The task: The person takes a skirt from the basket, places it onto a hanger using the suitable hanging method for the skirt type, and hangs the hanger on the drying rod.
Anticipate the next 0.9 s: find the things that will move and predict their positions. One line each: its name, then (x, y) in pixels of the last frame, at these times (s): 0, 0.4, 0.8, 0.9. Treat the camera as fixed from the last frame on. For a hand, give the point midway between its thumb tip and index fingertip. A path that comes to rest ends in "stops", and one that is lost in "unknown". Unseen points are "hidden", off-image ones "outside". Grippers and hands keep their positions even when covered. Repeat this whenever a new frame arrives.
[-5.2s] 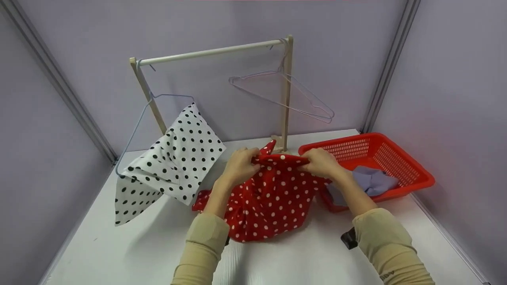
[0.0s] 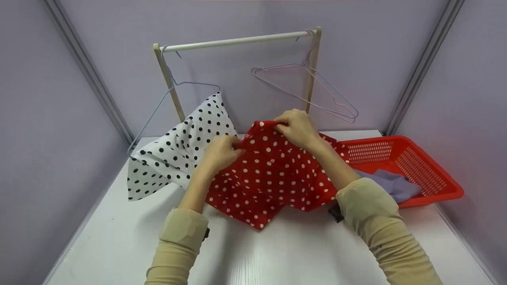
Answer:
red polka-dot skirt: hidden (275, 165) (292, 151) (292, 151)

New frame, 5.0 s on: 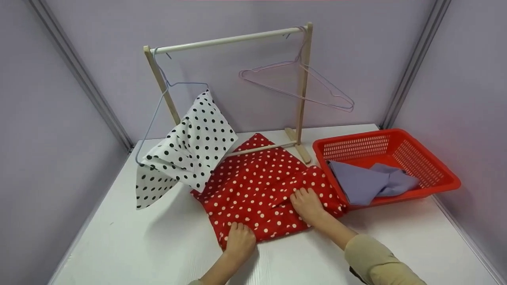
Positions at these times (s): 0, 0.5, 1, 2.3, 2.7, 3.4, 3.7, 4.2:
red polka-dot skirt: (263, 192) (266, 191) (273, 186) (277, 177) (272, 179) (271, 168) (269, 168) (286, 153)
left hand: (245, 237) (237, 236) (257, 229) (255, 226) (258, 231) (254, 201) (237, 207) (221, 190)
right hand: (295, 205) (319, 214) (320, 207) (303, 206) (298, 202) unknown

